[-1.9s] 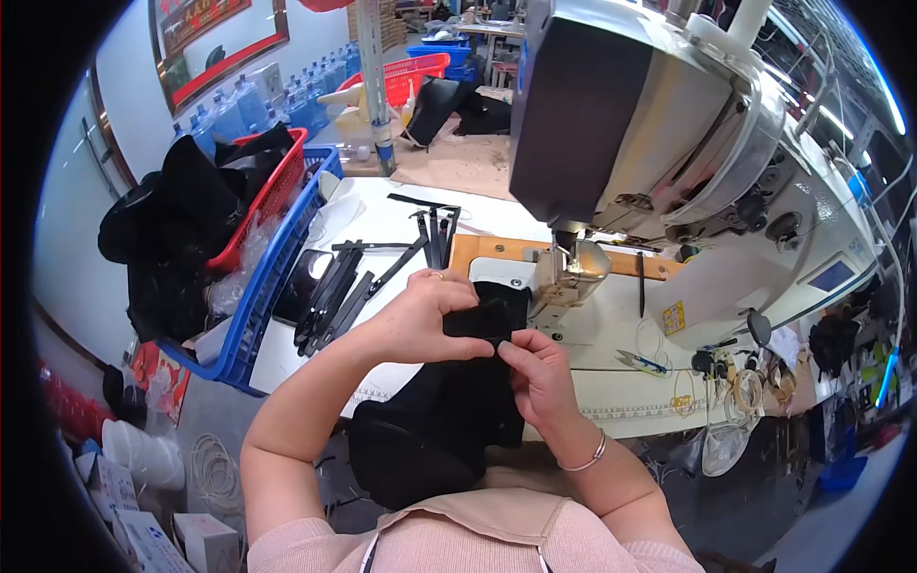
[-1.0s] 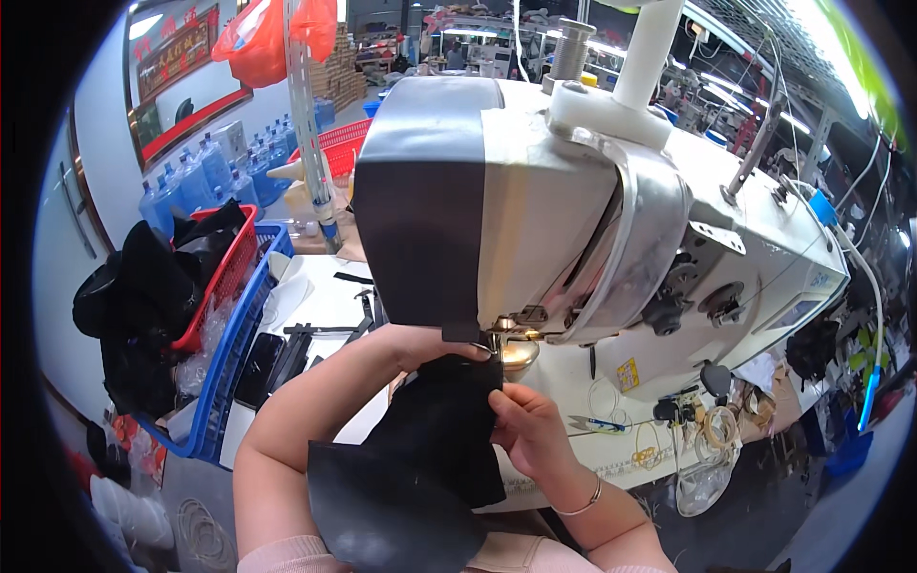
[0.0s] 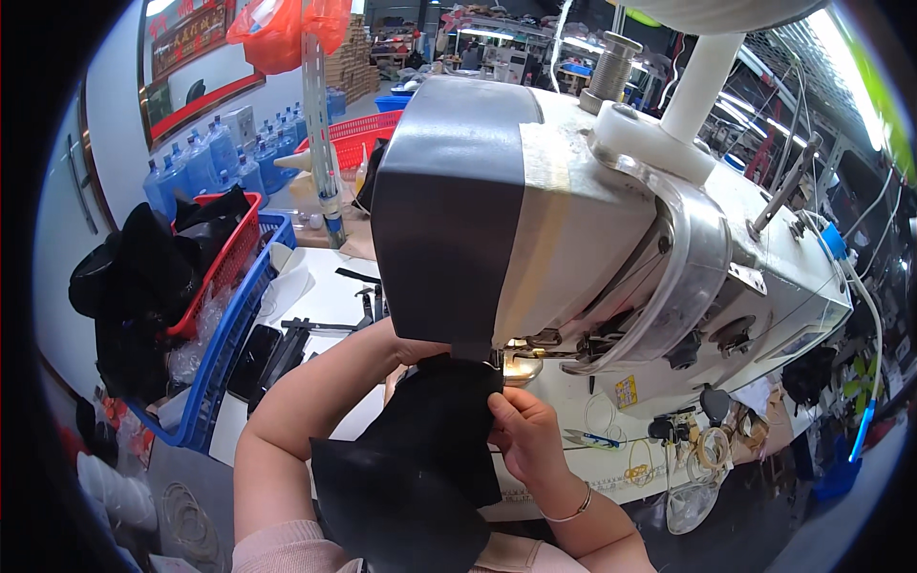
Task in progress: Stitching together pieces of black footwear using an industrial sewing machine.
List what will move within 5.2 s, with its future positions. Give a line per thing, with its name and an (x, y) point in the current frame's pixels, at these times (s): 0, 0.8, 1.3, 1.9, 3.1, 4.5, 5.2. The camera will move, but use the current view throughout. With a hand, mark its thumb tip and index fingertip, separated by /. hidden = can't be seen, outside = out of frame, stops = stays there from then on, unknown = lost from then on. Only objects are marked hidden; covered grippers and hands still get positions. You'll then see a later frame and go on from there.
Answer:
thread snips: (590, 440) (590, 440) (590, 440) (590, 440) (590, 440) (478, 455) hidden
left hand: (487, 344)/(501, 304) (489, 338)/(505, 298) (486, 347)/(501, 309) (492, 352)/(505, 312) (482, 365)/(505, 321) (417, 475)/(429, 475) (393, 445)/(402, 445)
right hand: (495, 397)/(481, 395) (672, 406)/(678, 392) (708, 394)/(709, 389) (701, 404)/(705, 392) (696, 395)/(715, 383) (489, 458)/(485, 437) (483, 434)/(490, 424)

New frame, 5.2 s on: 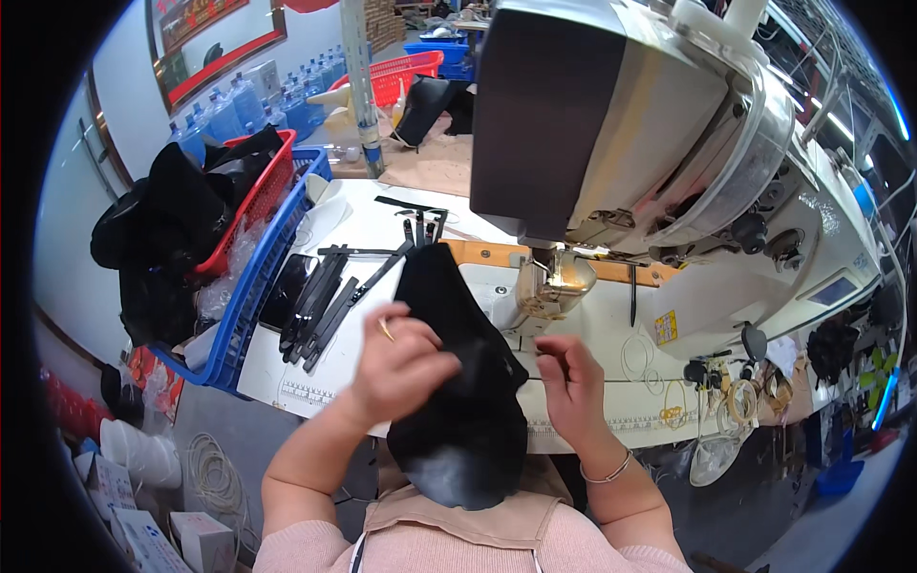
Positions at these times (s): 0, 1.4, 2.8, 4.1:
black boot upper: (461, 380) (457, 357) (476, 350) (442, 334)
thread snips: hidden (521, 371) (551, 383) (531, 407)
black leather strap: (378, 274) (408, 264) hidden (448, 397)
left hand: (438, 365)/(448, 364) (402, 270)/(397, 258) (432, 257)/(452, 237) (456, 404)/(453, 398)
right hand: (532, 354)/(539, 344) (488, 394)/(497, 339) (526, 400)/(529, 377) (488, 417)/(490, 388)

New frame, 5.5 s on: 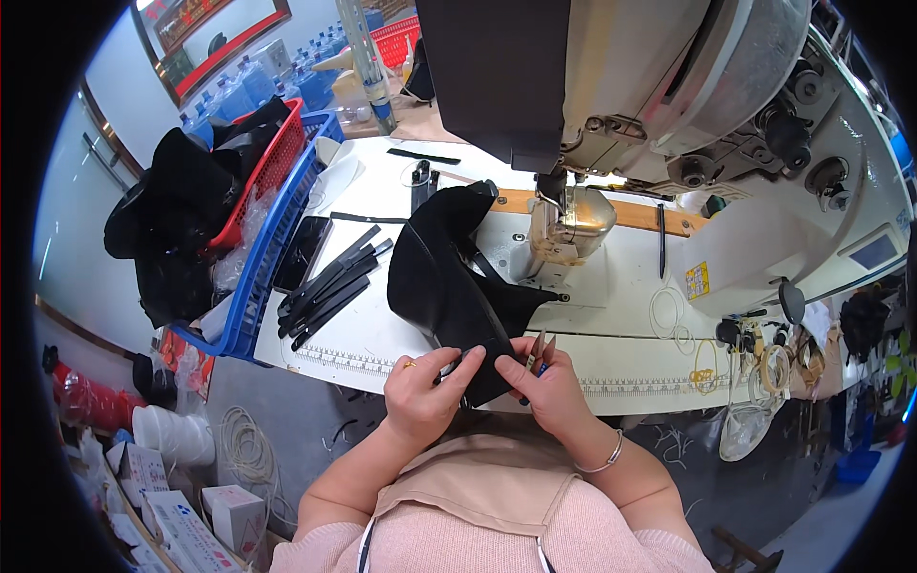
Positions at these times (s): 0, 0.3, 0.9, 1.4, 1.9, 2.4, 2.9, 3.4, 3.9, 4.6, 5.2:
black boot upper: (451, 286) (468, 287) (509, 242) (506, 240) (504, 243) (524, 273) (523, 273) (510, 245) (529, 247) (543, 252) (543, 254)
thread snips: (539, 358) (553, 331) (597, 261) (594, 260) (602, 261) (608, 268) (608, 275) (606, 276) (580, 309) (571, 298) (577, 307)
black leather strap: (458, 364) (468, 363) (508, 241) (505, 242) (503, 242) hidden hidden hidden hidden hidden hidden
left hand: (456, 374)/(480, 351) (429, 254)/(412, 238) (541, 87)/(535, 69) (532, 87)/(528, 69) (506, 114)/(501, 94) (524, 250)/(556, 233) (525, 256)/(551, 237) (525, 272)/(558, 238) (512, 276)/(555, 236) (517, 259)/(551, 231) (517, 258)/(553, 231)
right hand: (497, 364)/(496, 354) (510, 328)/(514, 332) (555, 240)/(553, 255) (560, 238)/(555, 255) (561, 240)/(556, 256) (564, 251)/(554, 255) (564, 261)/(553, 254) (565, 260)/(554, 256) (584, 274)/(577, 241) (573, 265)/(570, 235) (581, 273)/(575, 244)

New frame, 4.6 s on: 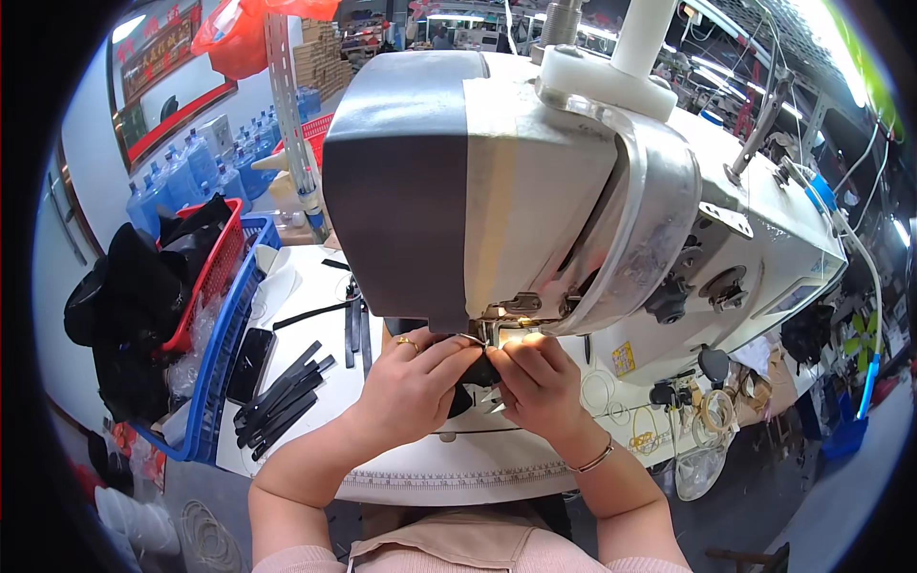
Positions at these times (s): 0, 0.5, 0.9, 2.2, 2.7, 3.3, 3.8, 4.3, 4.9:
thread snips: (500, 405) (507, 412) (501, 410) (504, 400) (734, 385) (720, 390) (721, 389) (720, 389) (504, 404)
right hand: (499, 376)/(493, 352) (508, 380)/(498, 360) (505, 388)/(496, 362) (505, 373)/(500, 350) (734, 357)/(737, 351) (721, 359)/(716, 367) (719, 359)/(714, 369) (722, 359)/(720, 365) (504, 378)/(498, 359)

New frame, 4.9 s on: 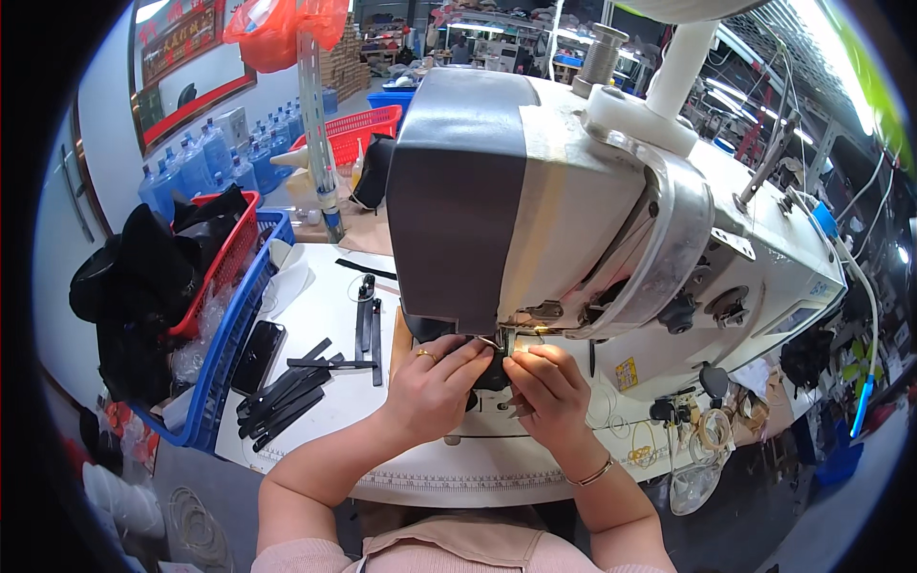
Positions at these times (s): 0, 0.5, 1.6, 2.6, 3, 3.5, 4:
black boot upper: (480, 370) (473, 366) (474, 361) (400, 382) (401, 385) (339, 384) (429, 438)
thread snips: (512, 407) (516, 405) (564, 428) (396, 365) (389, 355) (478, 389) (510, 420)
black leather strap: hidden hidden (465, 402) (356, 429) (358, 440) (372, 462) (384, 481)
left hand: (463, 378)/(487, 351) (463, 376)/(486, 350) (461, 358)/(478, 343) (359, 358)/(375, 348) (364, 368)/(380, 355) (266, 414)/(268, 407) (341, 399)/(329, 391)
right hand: (513, 382)/(509, 363) (506, 384)/(509, 362) (553, 407)/(556, 397) (413, 376)/(406, 347) (403, 373)/(402, 351) (429, 405)/(476, 347) (471, 430)/(467, 415)

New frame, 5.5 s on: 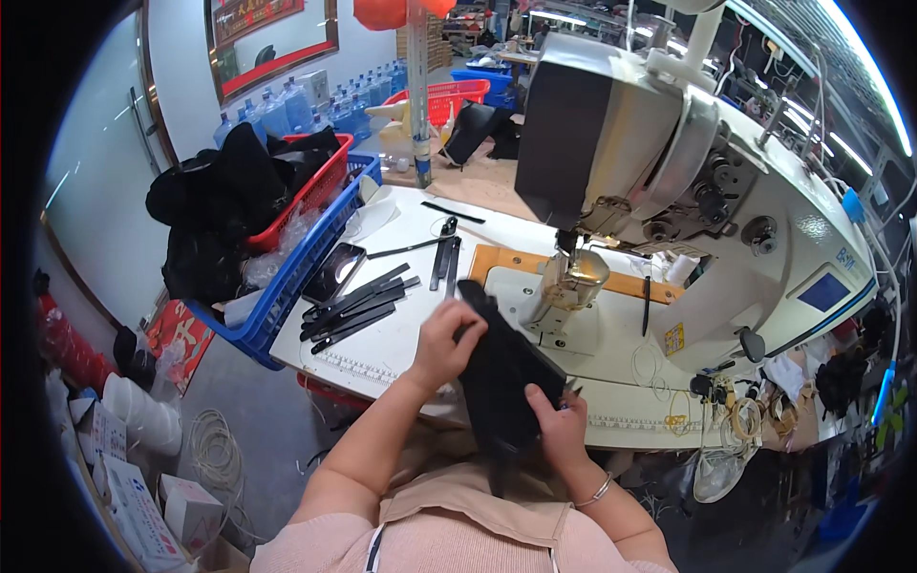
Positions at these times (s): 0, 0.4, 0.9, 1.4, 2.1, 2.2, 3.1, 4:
black boot upper: (504, 384) (472, 382) (494, 373) (497, 393) (487, 442) (481, 450) (484, 455) (465, 416)
thread snips: (570, 393) (526, 421) (652, 407) (575, 350) (546, 426) (541, 433) (526, 427) (578, 403)
black leather strap: hidden (418, 385) (478, 361) (540, 334) (443, 392) (456, 405) (478, 429) hidden
left hand: (481, 326)/(473, 324) (427, 291)/(424, 293) (490, 293)/(488, 284) (536, 457)/(547, 456) (445, 413)/(440, 383) (441, 415)/(449, 389) (463, 425)/(479, 413) (451, 419)/(477, 387)
right hand: (525, 387)/(529, 381) (493, 413)/(525, 431) (627, 387)/(618, 399) (553, 347)/(536, 352) (509, 428)/(494, 409) (512, 437)/(493, 421) (497, 437)/(491, 428) (536, 404)/(540, 393)

